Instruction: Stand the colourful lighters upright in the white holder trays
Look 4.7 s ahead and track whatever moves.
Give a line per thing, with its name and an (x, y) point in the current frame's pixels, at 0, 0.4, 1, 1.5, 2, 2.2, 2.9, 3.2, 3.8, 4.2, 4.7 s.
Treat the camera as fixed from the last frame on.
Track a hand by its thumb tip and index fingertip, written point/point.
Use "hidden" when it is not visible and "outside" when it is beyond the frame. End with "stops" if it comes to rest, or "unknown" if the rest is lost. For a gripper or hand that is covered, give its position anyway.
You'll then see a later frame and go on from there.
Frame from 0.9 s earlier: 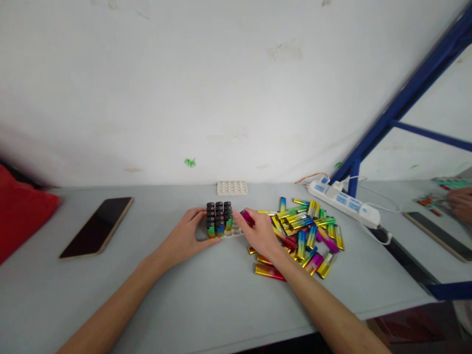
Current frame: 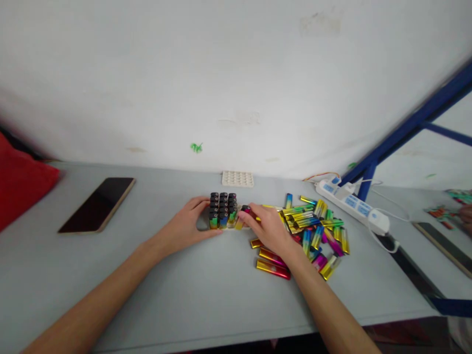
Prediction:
white holder tray: (229, 219) (228, 218) (228, 216) (230, 217) (226, 227) (225, 226) (226, 227) (225, 227) (224, 225) stops
pink and gold lighter: (246, 214) (232, 220) (225, 230) stops
blue and gold lighter: (288, 202) (288, 202) (290, 199) (281, 193) (257, 202) (255, 209) (248, 211) (241, 210) stops
left hand: (223, 230)/(218, 208) (222, 228)/(216, 208) (219, 225)/(215, 205) (220, 227)/(216, 207) (216, 239)/(215, 211) (218, 238)/(216, 210) (217, 238)/(217, 208) (217, 237)/(218, 210) (216, 234)/(215, 208) stops
right hand: (235, 211)/(247, 225) (223, 229)/(235, 228) (288, 198)/(289, 194) (275, 193)/(274, 193) (243, 193)/(253, 214) (241, 202)/(255, 219) (242, 203)/(249, 218) (236, 211)/(240, 217) (266, 195)/(262, 193) (312, 202)/(311, 195) (318, 193)/(315, 187)

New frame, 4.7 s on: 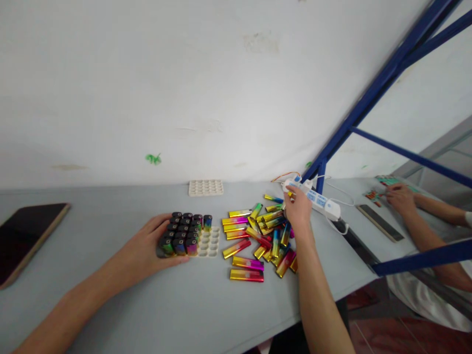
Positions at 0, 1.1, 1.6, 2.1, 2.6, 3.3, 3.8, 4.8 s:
silver and gold lighter: (291, 195) (217, 213) (224, 215) (229, 218) (215, 229) (195, 237) (202, 228) (202, 228)
right hand: (285, 193)/(282, 188) (223, 211)/(224, 204) (216, 209)/(229, 218) (218, 212)/(229, 230) (213, 211)/(227, 227) (198, 233)/(214, 240) (260, 195)/(258, 199) (229, 184)/(235, 192)

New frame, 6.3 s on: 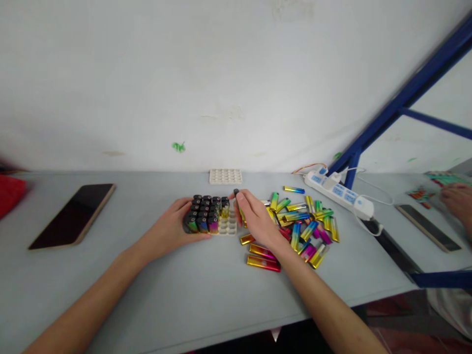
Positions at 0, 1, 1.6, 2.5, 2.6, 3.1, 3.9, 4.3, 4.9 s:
green and gold lighter: (237, 205) (226, 214) stops
blue and gold lighter: (294, 189) (294, 189) (294, 189) (268, 170) (259, 176) (245, 201) (233, 212) (230, 218) (227, 220)
right hand: (231, 191)/(230, 206) (213, 218)/(231, 225) (223, 211)/(242, 224) (265, 171)/(270, 171) (257, 165)/(260, 171) (231, 192)/(245, 212) (227, 206)/(239, 219) (222, 213)/(237, 226) (217, 223)/(232, 229)

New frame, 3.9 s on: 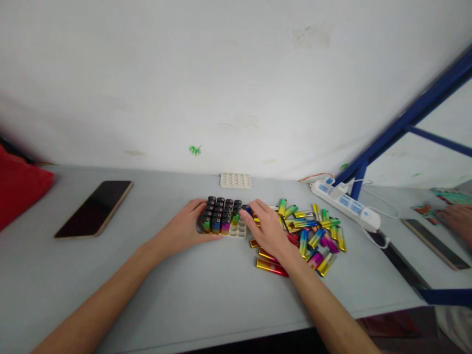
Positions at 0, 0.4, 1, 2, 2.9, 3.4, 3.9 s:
blue and gold lighter: (246, 213) (243, 219) (242, 220) (235, 220) stops
green and gold lighter: (282, 206) (282, 206) (282, 206) (278, 200) (260, 211) (254, 210) (239, 227)
right hand: (240, 208)/(249, 221) (233, 214)/(247, 228) (228, 224)/(241, 231) (278, 200)/(278, 191) (255, 196)/(261, 219) (250, 198)/(247, 210) (229, 230)/(241, 233)

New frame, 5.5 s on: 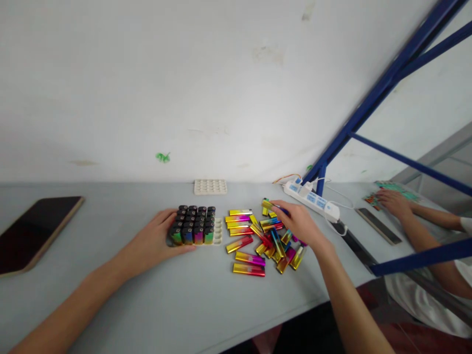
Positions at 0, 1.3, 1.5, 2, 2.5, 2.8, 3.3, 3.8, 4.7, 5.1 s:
blue and gold lighter: hidden hidden (229, 212) (219, 219) stops
silver and gold lighter: (240, 211) hidden hidden hidden (234, 211) (243, 211) (246, 211) (243, 200) (240, 215) (240, 211)
left hand: (193, 244)/(188, 220) (188, 250)/(186, 223) (188, 250)/(186, 223) (189, 251)/(188, 222) (185, 246)/(185, 224) (186, 248)/(184, 224) (189, 248)/(185, 220) (188, 250)/(187, 221) stops

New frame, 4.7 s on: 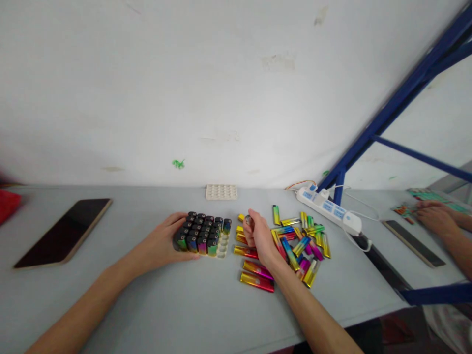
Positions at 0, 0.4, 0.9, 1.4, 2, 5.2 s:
white holder tray: (205, 242) (205, 241) (205, 243) (206, 243) (202, 241) (211, 225)
silver and gold lighter: (249, 221) (249, 218) (231, 237) (231, 231) (223, 232) (223, 232)
silver and gold lighter: (291, 221) (291, 221) (291, 221) (291, 221) (291, 221) (242, 213)
left hand: (196, 253)/(196, 225) (196, 254)/(197, 225) (195, 253)/(197, 224) (199, 254)/(197, 225) (194, 249)/(194, 225) (206, 237)/(200, 215)
right hand: (244, 204)/(250, 230) (246, 201)/(243, 225) (224, 226)/(232, 235) (225, 236)/(230, 233) (233, 223)/(240, 229) (237, 198)/(235, 220)

